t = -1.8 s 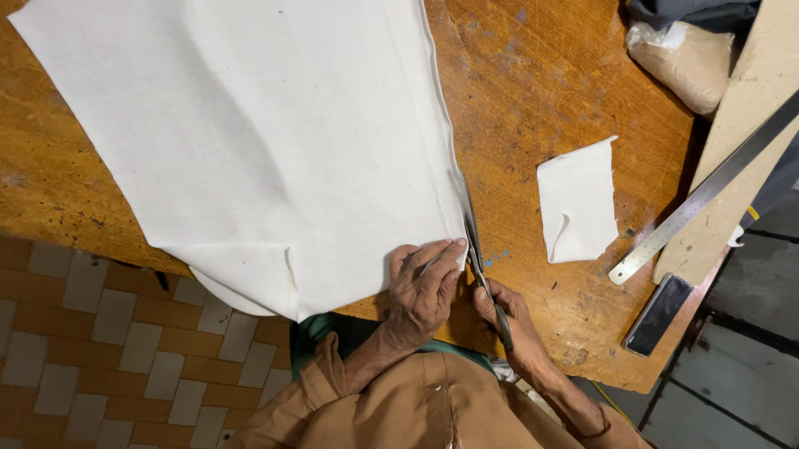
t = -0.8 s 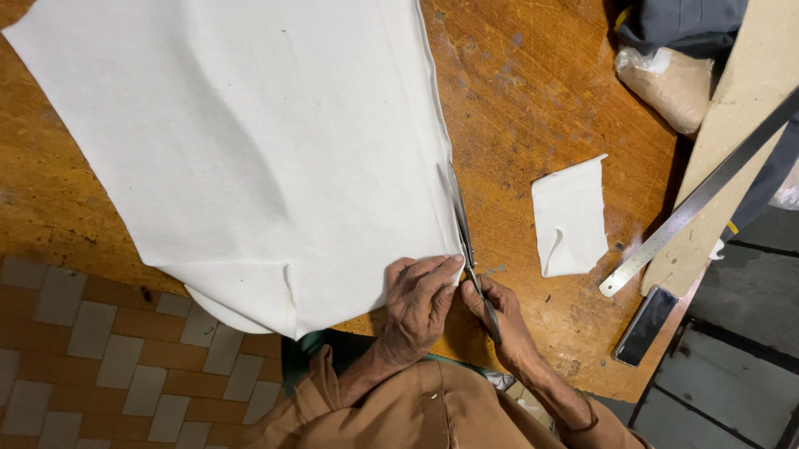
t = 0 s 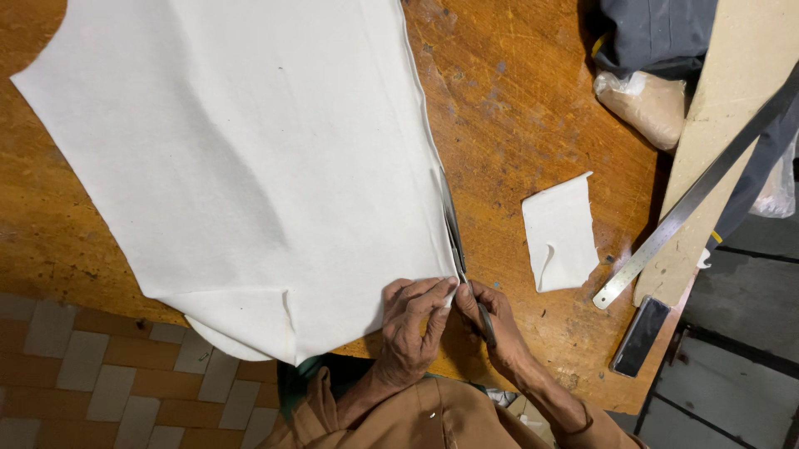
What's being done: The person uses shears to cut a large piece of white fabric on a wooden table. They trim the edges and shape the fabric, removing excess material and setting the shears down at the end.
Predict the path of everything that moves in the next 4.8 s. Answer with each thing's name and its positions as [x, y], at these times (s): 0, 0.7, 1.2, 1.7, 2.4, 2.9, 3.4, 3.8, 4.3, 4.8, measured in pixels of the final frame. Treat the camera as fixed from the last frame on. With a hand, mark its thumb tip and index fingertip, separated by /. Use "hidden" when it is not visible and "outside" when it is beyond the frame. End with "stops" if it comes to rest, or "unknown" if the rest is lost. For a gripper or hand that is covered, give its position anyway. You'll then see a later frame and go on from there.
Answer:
large metal tailor's shears: [461, 266] [457, 248] [454, 250] [475, 279] [529, 306] [546, 321] [501, 317] [488, 303] [463, 327] [454, 292]
large white fabric panel: [262, 162] [259, 154] [249, 129] [258, 117] [293, 134] [305, 145] [289, 166] [289, 145] [275, 137] [271, 139]
thin white fabric strip: hidden hidden [444, 292] [470, 219] stops
left hand: [448, 304]/[444, 295] [445, 306]/[441, 299] [440, 302]/[439, 294] [448, 297]/[448, 281] [386, 325]/[388, 301] [374, 316]/[393, 301] [353, 338]/[357, 334] [382, 227]/[380, 210] [415, 243]/[424, 224] [420, 252]/[429, 233]
right hand: [461, 288]/[452, 308] [461, 272]/[451, 295] [455, 270]/[448, 294] [488, 310]/[487, 334] [539, 331]/[526, 353] [558, 346]/[537, 365] [514, 345]/[502, 361] [506, 321]/[490, 344] [476, 357]/[470, 373] [461, 320]/[451, 334]

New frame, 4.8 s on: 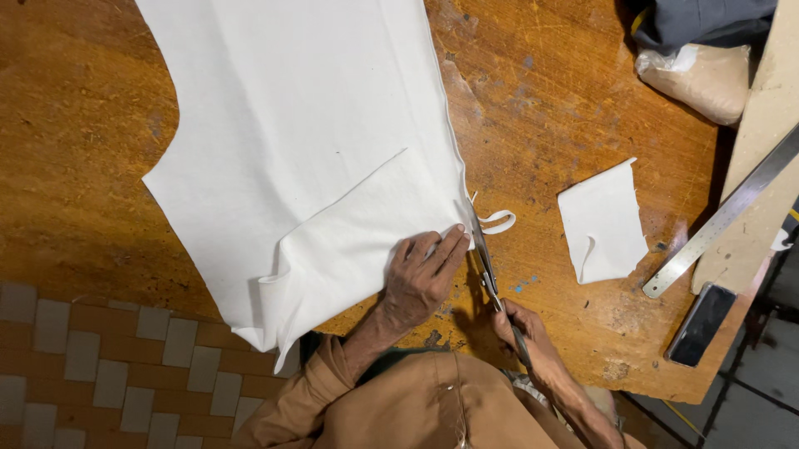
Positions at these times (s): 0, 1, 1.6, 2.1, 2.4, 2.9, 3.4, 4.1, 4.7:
large metal tailor's shears: [491, 287] [485, 283] [481, 262] [479, 262] [479, 260] [477, 244] [473, 244] [484, 247] [472, 225]
large white fabric panel: [312, 162] [309, 163] [308, 160] [307, 157] [305, 153] [302, 154] [302, 150] [332, 150] [296, 100]
left hand: [452, 254]/[460, 236] [450, 252]/[457, 235] [453, 254]/[461, 237] [451, 250]/[457, 235] [449, 251]/[457, 233] [449, 252]/[458, 233] [453, 253]/[459, 233] [422, 173]/[422, 169] [476, 127]/[465, 120]
right hand: [497, 314]/[490, 326] [479, 308]/[489, 331] [481, 285]/[480, 306] [475, 288]/[481, 311] [482, 281]/[480, 306] [473, 261]/[471, 285] [472, 261]/[469, 287] [491, 266]/[489, 294] [479, 252]/[475, 279]

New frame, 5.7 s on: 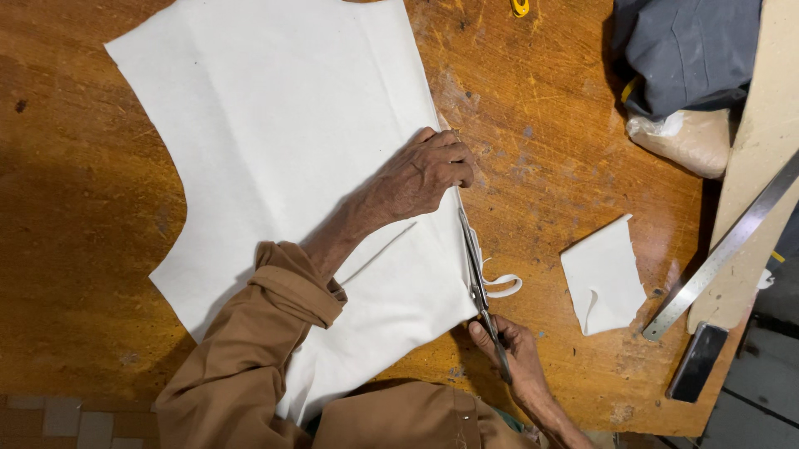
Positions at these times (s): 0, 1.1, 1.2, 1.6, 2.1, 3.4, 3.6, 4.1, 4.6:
large metal tailor's shears: [478, 293] [478, 283] [476, 280] [476, 277] [472, 271] [465, 244] [467, 238] [462, 232] [460, 219]
large white fabric panel: [306, 187] [302, 185] [301, 183] [300, 181] [298, 181] [288, 161] [288, 161] [285, 165] [284, 166]
left hand: [452, 170]/[465, 187] [458, 151]/[488, 156] [460, 148]/[492, 144] [466, 136]/[496, 124] [457, 136]/[492, 118] [430, 84]/[466, 54] [430, 81]/[467, 50] [429, 83]/[466, 52] [425, 82]/[461, 39]
right hand: [476, 326]/[485, 350] [474, 310]/[477, 329] [474, 308]/[474, 325] [473, 307]/[470, 322] [468, 300]/[471, 323] [462, 276]/[472, 302] [468, 271]/[467, 294] [458, 268]/[466, 293] [462, 253]/[461, 275]

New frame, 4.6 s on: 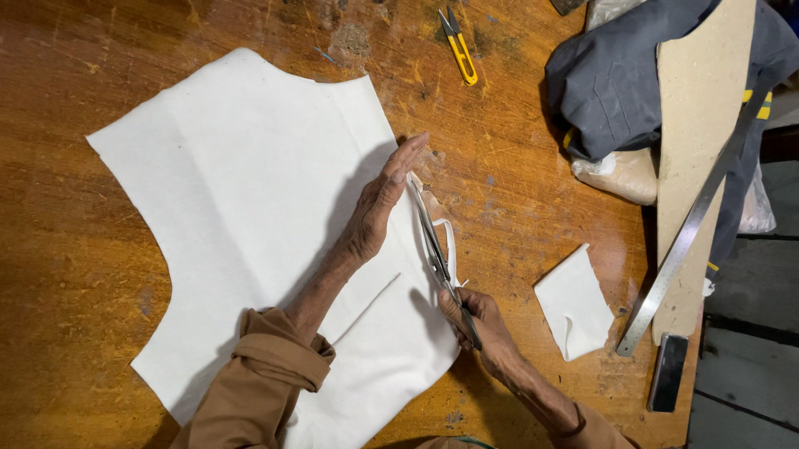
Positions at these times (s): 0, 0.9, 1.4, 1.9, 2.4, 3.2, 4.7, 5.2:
large metal tailor's shears: [439, 264] [434, 254] [429, 238] [429, 232] [429, 232] [425, 216] [420, 203] [452, 183]
left hand: [405, 158]/[428, 115] [384, 152]/[388, 93] [369, 141]/[371, 82] [369, 135]/[370, 76] [372, 137]/[369, 82] [374, 142]/[371, 79] [374, 140]/[370, 81] [371, 147]/[367, 91]
right hand: [446, 298]/[447, 318] [438, 284]/[442, 307] [434, 270]/[442, 295] [431, 255]/[440, 284] [426, 259]/[437, 283] [433, 241]/[436, 270] [421, 221]/[429, 255] [462, 204]/[459, 236]

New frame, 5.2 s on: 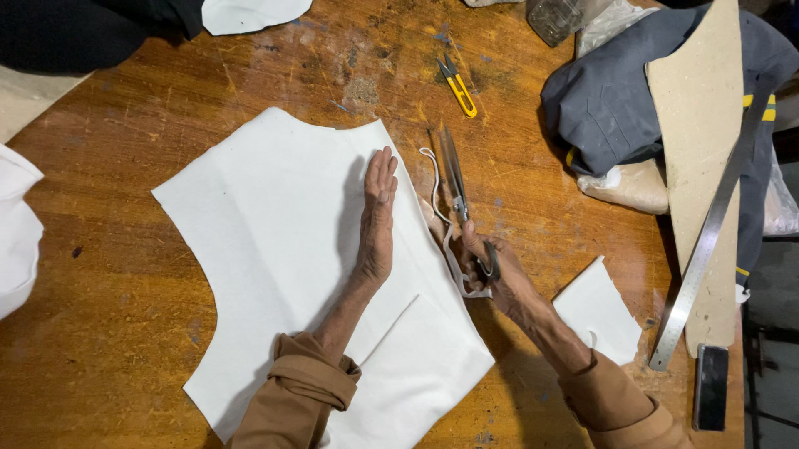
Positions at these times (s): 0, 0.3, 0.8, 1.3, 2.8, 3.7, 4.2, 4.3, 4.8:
large metal tailor's shears: [461, 207] [531, 222] [550, 228] [555, 229] [555, 236] stops
large white fabric panel: [315, 272] [323, 282] [358, 300] [390, 309] outside outside outside outside outside
thin white fabric strip: [448, 243] [448, 243] [448, 243] [448, 243] outside hidden hidden hidden [517, 433]
left hand: [383, 182]/[377, 135] [406, 186]/[396, 156] [435, 214]/[407, 137] [464, 218]/[462, 142] [436, 421]/[416, 402] outside outside outside outside
right hand: [471, 226]/[472, 256] [516, 249]/[535, 265] [548, 265]/[570, 258] [564, 266]/[580, 249] [553, 447]/[541, 413] outside/[539, 441] outside/[536, 445] outside/[538, 448] outside

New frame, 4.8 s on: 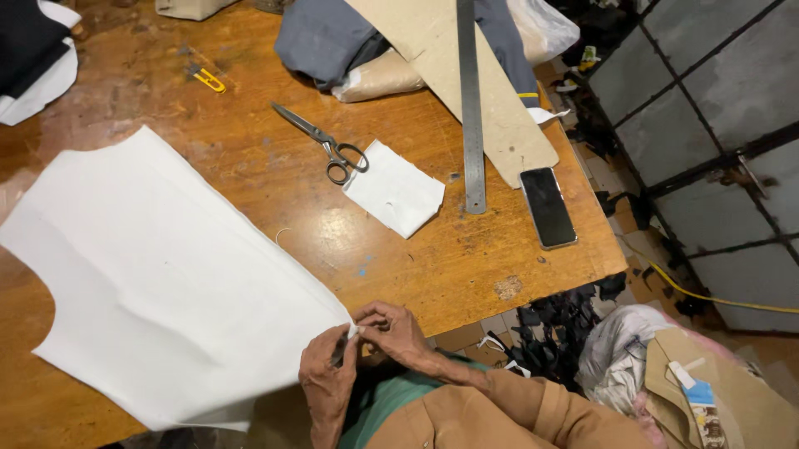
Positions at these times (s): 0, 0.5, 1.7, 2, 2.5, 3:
large white fabric panel: [162, 287] [159, 293] [188, 251] [358, 259] hidden hidden
left hand: [353, 339]/[343, 327] [333, 334]/[327, 328] [225, 318]/[185, 305] [495, 302]/[486, 278] [664, 246]/[665, 228] [706, 106]/[700, 103]
right hand: [357, 330]/[354, 319] [358, 326]/[357, 319] [362, 335]/[368, 306] [521, 363]/[513, 359] [646, 264]/[644, 276] [774, 137]/[766, 143]

